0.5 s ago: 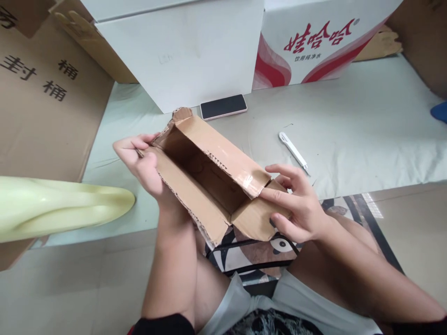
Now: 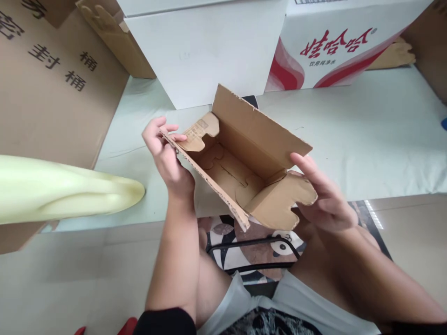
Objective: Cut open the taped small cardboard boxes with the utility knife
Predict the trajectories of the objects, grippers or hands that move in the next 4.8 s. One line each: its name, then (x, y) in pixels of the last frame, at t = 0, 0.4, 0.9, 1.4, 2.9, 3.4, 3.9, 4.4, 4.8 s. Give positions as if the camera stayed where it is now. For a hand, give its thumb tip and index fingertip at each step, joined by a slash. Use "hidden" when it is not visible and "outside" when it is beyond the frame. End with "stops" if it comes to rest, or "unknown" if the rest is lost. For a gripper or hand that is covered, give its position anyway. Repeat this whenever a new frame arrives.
small brown cardboard box: (237, 163) (244, 154) (241, 157) (243, 165) (299, 136) (291, 136) (282, 140) (290, 144) (275, 147)
white utility knife: (306, 154) (306, 154) (306, 154) (306, 154) (306, 154) (306, 154) (292, 154) (402, 122) (366, 142)
left hand: (168, 140)/(168, 124) (196, 138)/(175, 118) (176, 144)/(164, 130) (203, 143)/(210, 128) unknown

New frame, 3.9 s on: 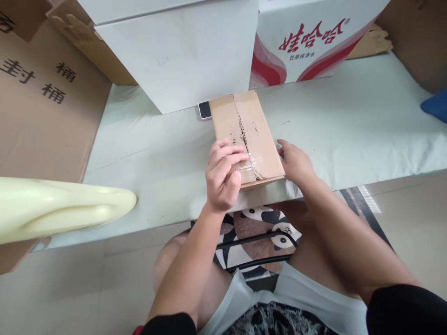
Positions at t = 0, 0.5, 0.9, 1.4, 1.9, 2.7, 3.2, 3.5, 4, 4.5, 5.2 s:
white utility knife: (281, 149) (370, 110) (334, 133) (332, 140) (331, 140) (332, 139) (332, 146) (326, 148) (326, 149) (324, 143) (323, 150)
left hand: (236, 171)/(249, 162) (242, 174)/(249, 160) (244, 178)/(249, 166) stops
right hand: (273, 157)/(275, 141) (360, 117)/(364, 81) (295, 162)/(319, 123) (292, 164)/(317, 128) (288, 168)/(314, 131) (284, 167)/(296, 133) (289, 169)/(315, 132) (293, 172)/(316, 133) (287, 170)/(315, 134) (277, 171)/(298, 133) (296, 168)/(321, 135)

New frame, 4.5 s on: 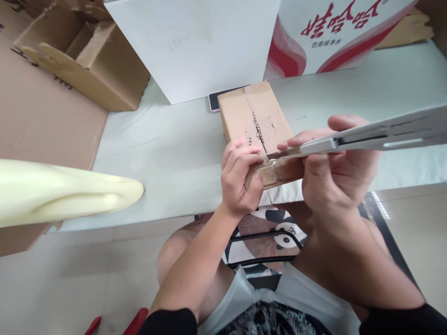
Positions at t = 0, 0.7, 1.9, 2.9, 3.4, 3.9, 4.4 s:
white utility knife: (363, 138) (359, 147) (365, 143) (352, 149) (347, 147) (350, 142) (355, 136)
right hand: (299, 169)/(333, 125) (324, 166)/(366, 127) (318, 166)/(362, 128) (337, 166)/(381, 126) (342, 165)/(390, 122) (315, 162)/(332, 128) (343, 150)/(356, 115)

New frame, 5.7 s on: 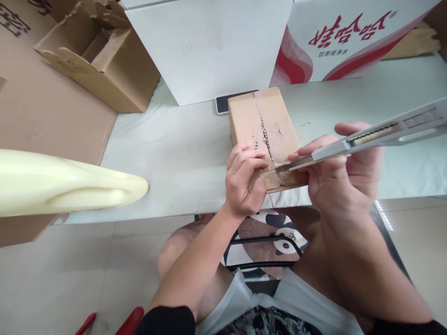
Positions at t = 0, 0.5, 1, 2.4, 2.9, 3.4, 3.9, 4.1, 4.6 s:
white utility knife: (367, 138) (365, 140) (365, 126) (371, 116) (373, 114) (372, 113) (373, 113) (373, 113) (357, 119)
right hand: (327, 157)/(333, 132) (315, 164)/(313, 139) (346, 135)/(323, 136) (309, 157)/(291, 153) (311, 157)/(294, 151) (315, 155)/(295, 155) (318, 154)/(298, 155) (317, 153)/(299, 156) (357, 133)/(319, 147)

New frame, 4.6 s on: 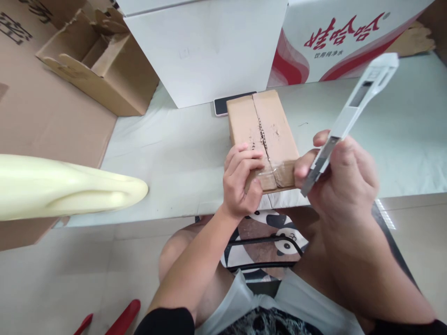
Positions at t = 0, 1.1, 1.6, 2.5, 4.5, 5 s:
small brown cardboard box: (263, 140) (263, 141) (263, 142) (252, 182) (261, 200) (256, 193)
white utility knife: (349, 119) (366, 117) (374, 116) hidden (299, 140) (299, 140)
left hand: (258, 178)/(266, 172) (274, 191)/(263, 162) (252, 188)/(229, 146) (193, 139)/(215, 144) (199, 144)/(224, 139) unknown
right hand: (349, 132)/(314, 147) (347, 140)/(320, 145) (358, 135)/(326, 142) (311, 146)/(304, 146) (318, 147)/(301, 154) unknown

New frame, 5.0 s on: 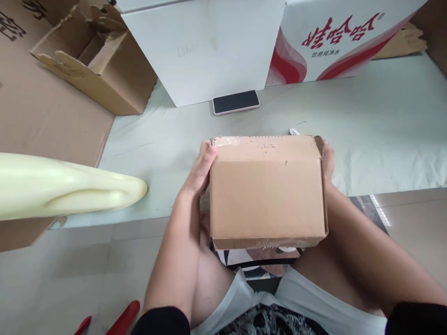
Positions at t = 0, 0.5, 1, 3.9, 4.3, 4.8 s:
small brown cardboard box: (255, 191) (251, 187) (228, 157) (227, 167) (233, 145) hidden

